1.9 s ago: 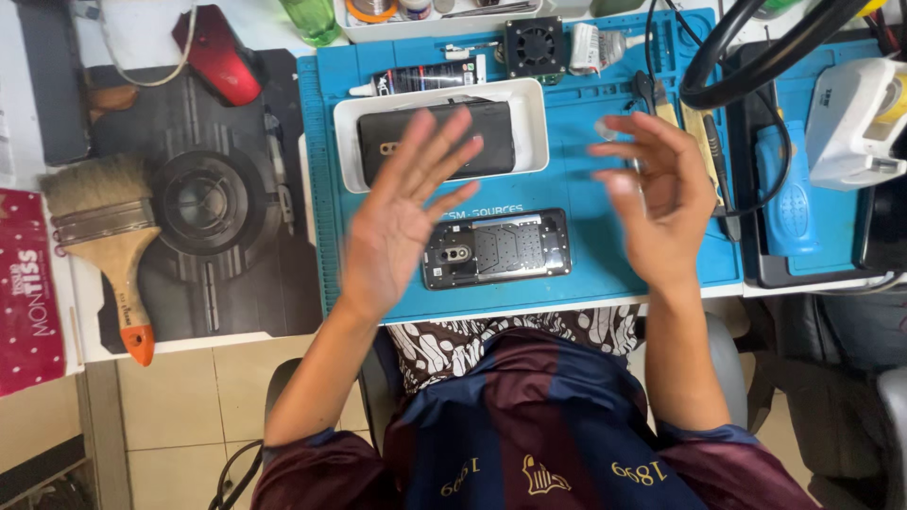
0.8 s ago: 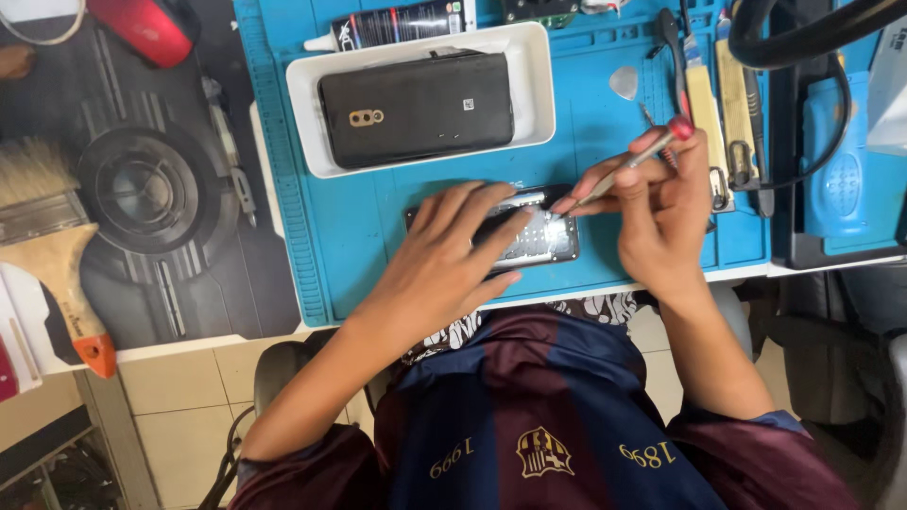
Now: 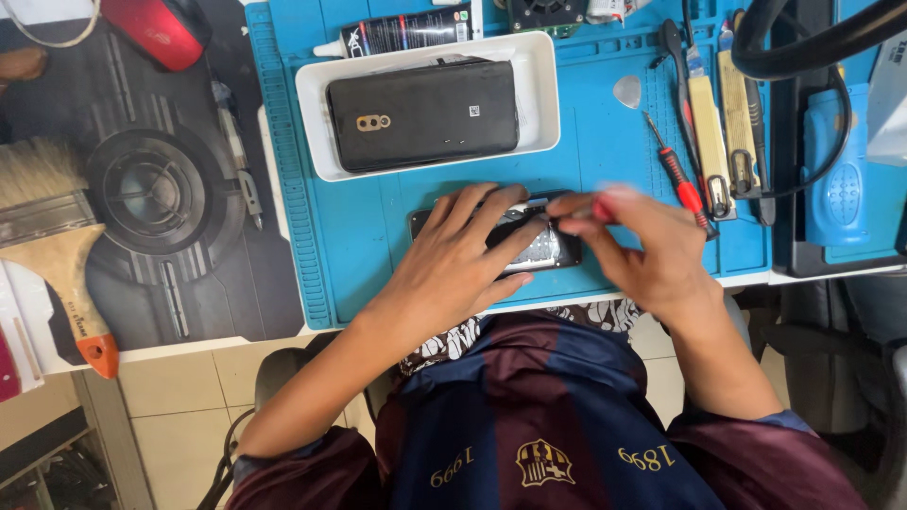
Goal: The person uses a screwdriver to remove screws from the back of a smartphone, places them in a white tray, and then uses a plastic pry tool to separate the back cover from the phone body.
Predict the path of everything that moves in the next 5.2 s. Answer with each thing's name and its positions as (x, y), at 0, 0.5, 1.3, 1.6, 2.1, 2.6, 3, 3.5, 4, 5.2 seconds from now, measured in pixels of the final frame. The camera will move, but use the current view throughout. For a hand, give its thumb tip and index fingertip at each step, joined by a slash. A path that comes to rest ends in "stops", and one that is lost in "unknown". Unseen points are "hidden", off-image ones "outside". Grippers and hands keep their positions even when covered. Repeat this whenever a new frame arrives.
silver precision screwdriver with red cap: (578, 214) (592, 210) (571, 227) (573, 225) (575, 229) (579, 221) (578, 227) (584, 227) (582, 224) (623, 206)
left hand: (528, 278)/(536, 223) (527, 280)/(541, 221) (522, 285)/(536, 213) (526, 282)/(532, 212) (529, 281)/(532, 217) (527, 282)/(536, 214) (519, 292)/(535, 213) (547, 254)/(559, 218) (549, 250)/(552, 221) (556, 239)/(551, 225)
right hand: (567, 215)/(588, 176) (596, 198)/(603, 187) (593, 236)/(592, 239) (570, 252)/(584, 217) (579, 243)/(595, 235) (573, 229)/(587, 221) (571, 234)/(584, 226) (594, 236)/(594, 232) (576, 274)/(586, 218) (606, 210)/(664, 166)

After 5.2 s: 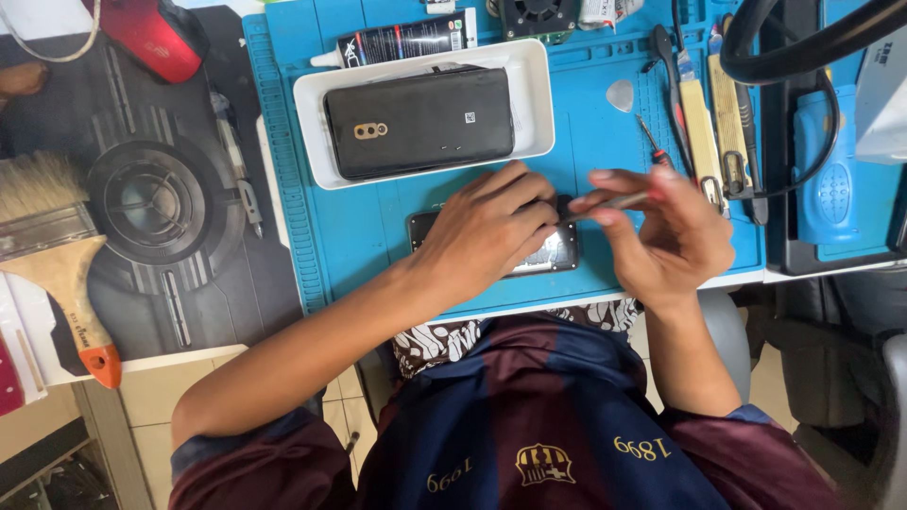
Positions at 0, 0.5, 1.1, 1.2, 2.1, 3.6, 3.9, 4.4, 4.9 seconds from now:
silver precision screwdriver with red cap: (615, 204) (623, 195) hidden hidden (608, 214) (653, 205) (629, 207) (607, 225) (601, 223)
left hand: (550, 237)/(545, 224) (506, 158)/(499, 154) (452, 123)/(460, 110) (497, 169)/(499, 156) (557, 243)/(561, 217) (553, 218)/(548, 212) (465, 127)/(460, 120) (461, 128)/(463, 107) (563, 240)/(564, 201)
right hand: (599, 209)/(654, 164) (603, 192)/(655, 152) (590, 247)/(578, 255) (588, 235)/(579, 229) (611, 221)/(632, 186) (646, 201)/(714, 169) (613, 201)/(664, 168) (583, 242)/(621, 208) (590, 253)/(610, 219)

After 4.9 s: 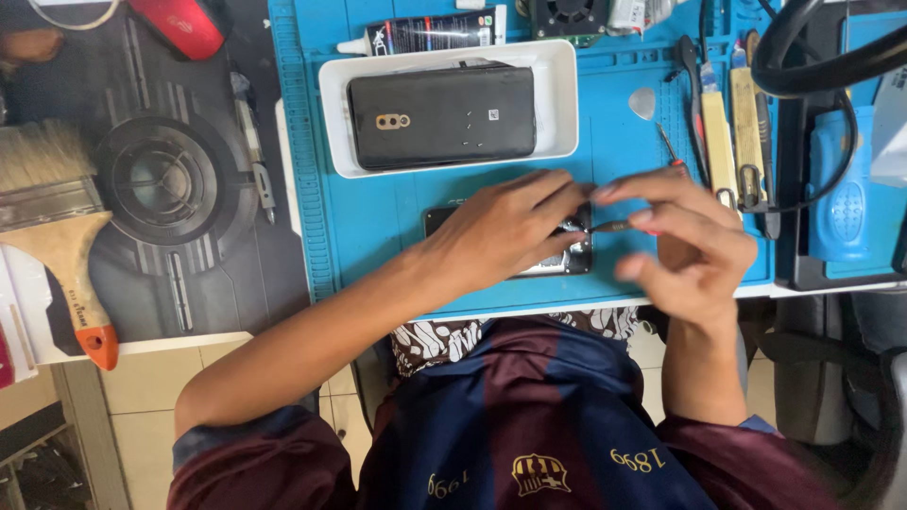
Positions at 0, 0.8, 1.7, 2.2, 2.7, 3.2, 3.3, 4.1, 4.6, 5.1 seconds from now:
silver precision screwdriver with red cap: (624, 225) (635, 225) (639, 214) (668, 219) (641, 233) (615, 245) (616, 244) (624, 237) (607, 239) (618, 235)
left hand: (579, 240)/(583, 200) (578, 253)/(579, 229) (576, 252)/(578, 225) (578, 232)/(573, 222) (494, 128)/(490, 119) (513, 155)/(520, 124) (534, 199)/(547, 163) (713, 320)/(689, 301) (747, 370)/(730, 338) (647, 326)/(649, 296)
right hand: (610, 255)/(633, 222) (648, 198)/(664, 183) (650, 206)/(679, 178) (657, 212)/(732, 184) (608, 225)/(671, 204) (629, 248)/(632, 250) (615, 262)/(603, 262) (644, 235)/(648, 217) (596, 255)/(633, 229) (642, 218)/(659, 204)

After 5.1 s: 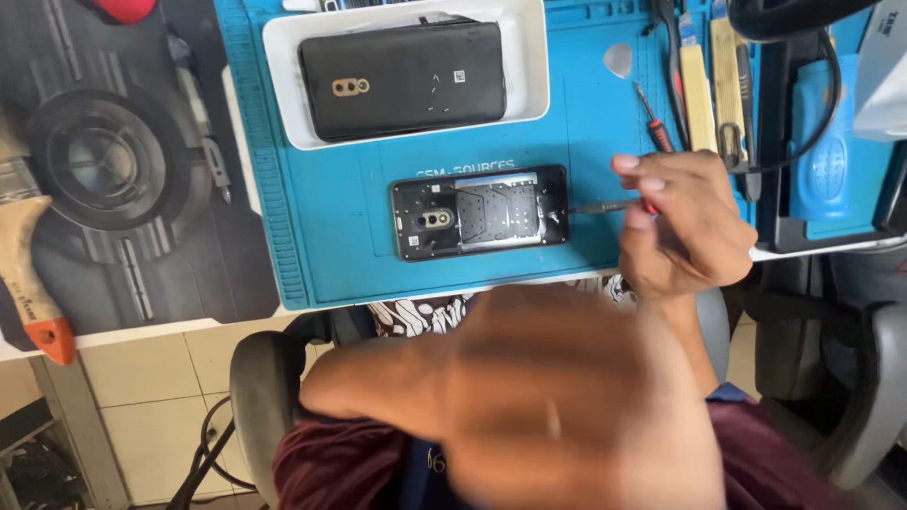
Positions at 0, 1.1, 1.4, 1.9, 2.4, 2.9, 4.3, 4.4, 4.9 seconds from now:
silver precision screwdriver with red cap: (609, 207) (617, 207) (618, 192) (624, 189) (659, 175) (609, 188) (591, 194) (590, 194) (557, 205)
left hand: (639, 297)/(640, 266) (577, 229)/(574, 212) (576, 219)/(574, 199) (573, 228)/(571, 204) (565, 209)/(557, 204) (431, 92)/(427, 52) (532, 249)/(544, 208) stops
right hand: (634, 189)/(651, 174) (618, 186)/(649, 164) (624, 166)/(655, 142) (599, 189)/(662, 148) (652, 167)/(733, 123) (592, 182)/(644, 138) (589, 187)/(612, 155) (587, 188)/(609, 156) (556, 196)/(587, 173)

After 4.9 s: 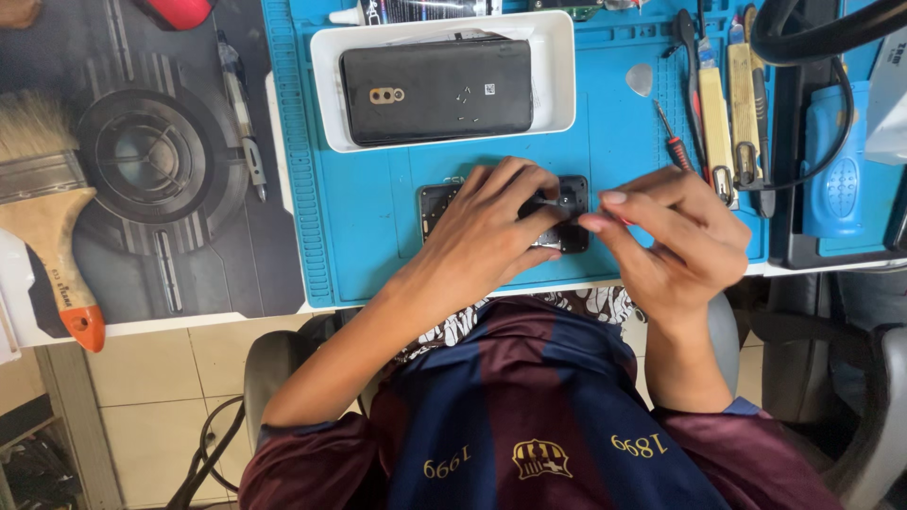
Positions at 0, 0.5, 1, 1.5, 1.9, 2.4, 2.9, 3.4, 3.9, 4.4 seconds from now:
silver precision screwdriver with red cap: (581, 217) (590, 232) (597, 218) (609, 221) (625, 212) (661, 216) (633, 206) (655, 216) (641, 222) (616, 257)
left hand: (554, 259)/(564, 214) (553, 263)/(556, 221) (553, 260)/(561, 209) (559, 252)/(561, 215) (566, 233)/(577, 205) (587, 234)/(595, 213) (571, 239)/(575, 213) (547, 201)/(540, 196) (463, 100)/(470, 88) (440, 91)/(463, 73)
right hand: (579, 208)/(612, 186) (579, 233)/(604, 217) (598, 206)/(606, 180) (601, 194)/(621, 172) (642, 208)/(643, 184) (664, 209)/(682, 177) (619, 201)/(661, 156) (656, 206)/(710, 166) (628, 211)/(670, 174) (613, 260)/(626, 255)

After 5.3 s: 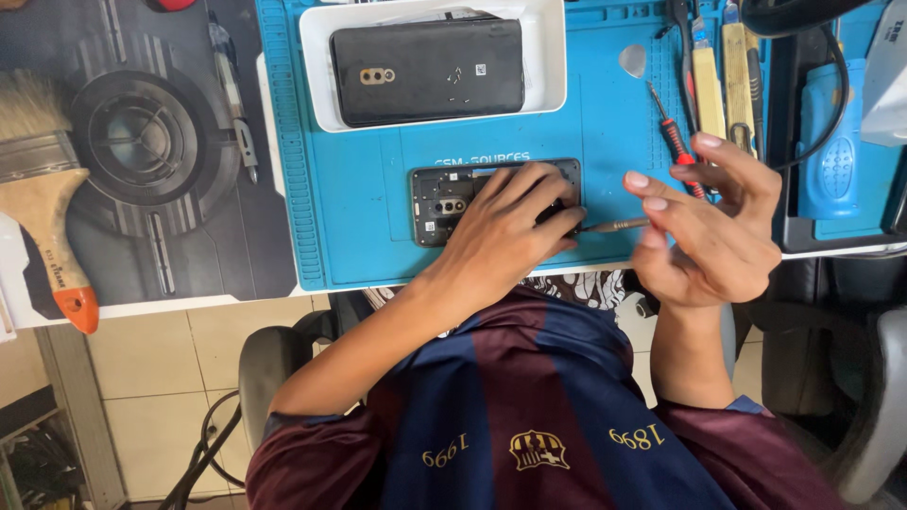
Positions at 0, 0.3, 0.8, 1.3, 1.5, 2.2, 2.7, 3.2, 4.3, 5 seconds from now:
silver precision screwdriver with red cap: (624, 225) (627, 223) (637, 217) (641, 217) (637, 216) (644, 200) (642, 192) (655, 196) (649, 223) (620, 235)
left hand: (569, 252)/(575, 217) (571, 255)/(579, 226) (578, 251)/(575, 233) (558, 241)/(556, 222) (568, 250)/(569, 230) stops
right hand: (638, 206)/(642, 190) (651, 199)/(660, 177) (629, 208)/(678, 177) (639, 208)/(691, 175) (634, 205)/(684, 173) (651, 188)/(697, 157) (648, 173)/(689, 151) (668, 172)/(711, 159) (654, 209)/(707, 198) (617, 243)/(644, 214)

